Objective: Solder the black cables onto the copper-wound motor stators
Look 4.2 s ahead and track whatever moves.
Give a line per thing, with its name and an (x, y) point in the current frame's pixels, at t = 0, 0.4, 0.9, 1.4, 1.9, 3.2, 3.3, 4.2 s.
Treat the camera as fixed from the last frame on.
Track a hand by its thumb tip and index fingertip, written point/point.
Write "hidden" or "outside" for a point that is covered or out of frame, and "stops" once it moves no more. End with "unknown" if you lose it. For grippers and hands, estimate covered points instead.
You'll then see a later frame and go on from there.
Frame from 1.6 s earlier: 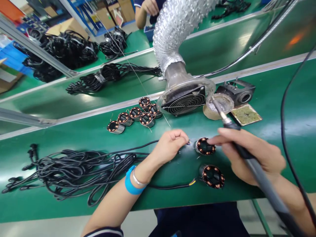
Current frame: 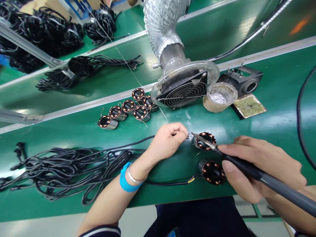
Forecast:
soldering iron: (252, 172) (250, 170) (253, 169) (261, 162) (256, 171) (255, 170) (255, 170) hidden
right hand: (223, 157)/(218, 148) (223, 157)/(217, 149) (226, 157)/(220, 149) (224, 146)/(227, 130) (223, 150)/(215, 140) (229, 155)/(220, 148) (229, 154)/(219, 148) unknown

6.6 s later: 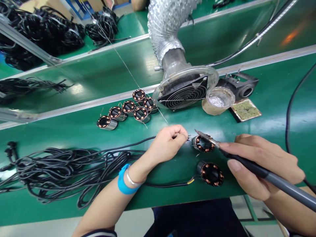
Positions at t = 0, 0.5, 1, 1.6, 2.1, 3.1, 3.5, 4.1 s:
soldering iron: (257, 170) (259, 168) (240, 158) (224, 150) (219, 151) (231, 150) (265, 156) (260, 154)
left hand: (185, 136)/(185, 142) (186, 135)/(185, 142) (186, 135)/(185, 142) (190, 137)/(186, 145) stops
right hand: (232, 156)/(221, 146) (233, 155)/(231, 140) unknown

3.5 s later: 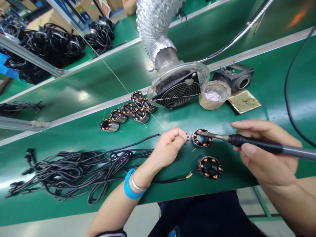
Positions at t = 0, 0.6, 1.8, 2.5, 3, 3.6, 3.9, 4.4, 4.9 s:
soldering iron: (257, 145) (254, 144) (253, 159) (249, 151) (218, 152) (221, 148) (223, 147) (243, 160) (263, 154)
copper-wound motor stator: (202, 138) (202, 138) (202, 138) (201, 138) (195, 139) (197, 139) (198, 138) (199, 137) (202, 138)
left hand: (187, 134)/(186, 142) (188, 134)/(185, 142) (188, 134)/(185, 143) (189, 134)/(185, 144) (189, 138)/(185, 146) (191, 139)/(186, 146) (190, 139)/(186, 147) (189, 139)/(186, 147) (191, 141)/(187, 150)
right hand: (242, 140)/(239, 125) (231, 140)/(228, 134) (232, 155)/(225, 146) (215, 140)/(213, 128) (198, 141)/(189, 142) (197, 143)/(194, 138) (200, 141)/(197, 135) (216, 145)/(209, 135) (238, 149)/(233, 144)

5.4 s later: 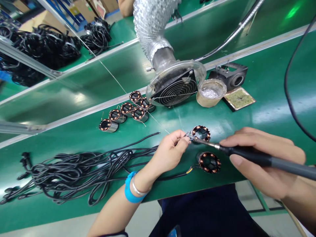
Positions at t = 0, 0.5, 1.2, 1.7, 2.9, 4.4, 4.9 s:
soldering iron: (254, 157) (258, 168) (261, 166) (247, 119) (214, 140) (206, 139) (209, 140)
copper-wound motor stator: (200, 134) (200, 134) (200, 134) (200, 134) (200, 138) (189, 140) hidden
black cable: (134, 155) (135, 154) (136, 154) (141, 152) (135, 155) (132, 153) (135, 151)
left hand: (190, 137)/(185, 146) (189, 137)/(185, 146) (190, 136)/(185, 146) (190, 136)/(183, 146) (197, 141)/(189, 145) (189, 140)/(181, 142) (186, 133)/(185, 144)
right hand: (232, 151)/(223, 147) (235, 160)/(223, 153) (236, 155)/(225, 147) (228, 109)/(225, 99) (201, 137)/(196, 135) (192, 134)/(184, 134) (194, 136)/(185, 134)

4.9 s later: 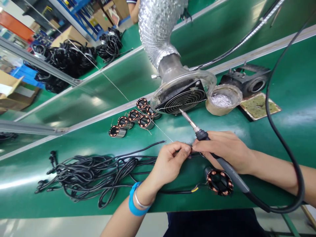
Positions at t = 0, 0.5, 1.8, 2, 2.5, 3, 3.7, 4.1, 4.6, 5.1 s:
soldering iron: (218, 158) (222, 159) hidden hidden (230, 160) (179, 160) (123, 73) (116, 61) (113, 92) (245, 183)
copper-wound motor stator: hidden hidden hidden hidden (216, 154) (152, 144) (117, 95) (109, 84) stops
copper-wound motor stator: (219, 181) (219, 181) hidden hidden (219, 180) (135, 221) (107, 109) (103, 91) stops
copper-wound motor stator: (117, 132) (117, 132) (117, 132) (117, 132) (117, 132) (117, 132) (117, 132) (117, 132) (117, 132) (122, 143)
copper-wound motor stator: (125, 123) (125, 123) (125, 123) (125, 123) (125, 123) (125, 123) (125, 123) (125, 123) (125, 123) (121, 129)
black cable: (139, 163) (138, 165) outside outside outside hidden (70, 92) (72, 97) stops
black cable: (165, 192) (165, 192) (121, 190) (118, 191) (108, 199) outside (72, 96) (70, 102) stops
left hand: (193, 147)/(191, 157) (192, 149)/(193, 159) (113, 185)/(117, 169) (107, 197)/(105, 184) (123, 198)/(110, 178) outside (87, 113)/(83, 112) (79, 109)/(74, 109) (92, 125)/(95, 111) (115, 141)/(121, 137)

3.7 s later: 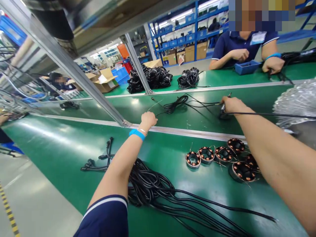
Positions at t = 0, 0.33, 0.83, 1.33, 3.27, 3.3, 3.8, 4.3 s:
soldering iron: (245, 110) (219, 94) (298, 142) hidden hidden hidden hidden hidden
copper-wound motor stator: (258, 135) (231, 115) stops
copper-wound motor stator: (254, 147) (224, 120) stops
copper-wound motor stator: (193, 160) (193, 160) (193, 160) (207, 177) outside outside hidden hidden
copper-wound motor stator: (206, 155) (206, 155) (206, 155) (214, 162) outside stops
left hand: (157, 119)/(153, 116) (153, 114)/(149, 111) (171, 136)/(176, 124) (206, 173)/(208, 170) unknown

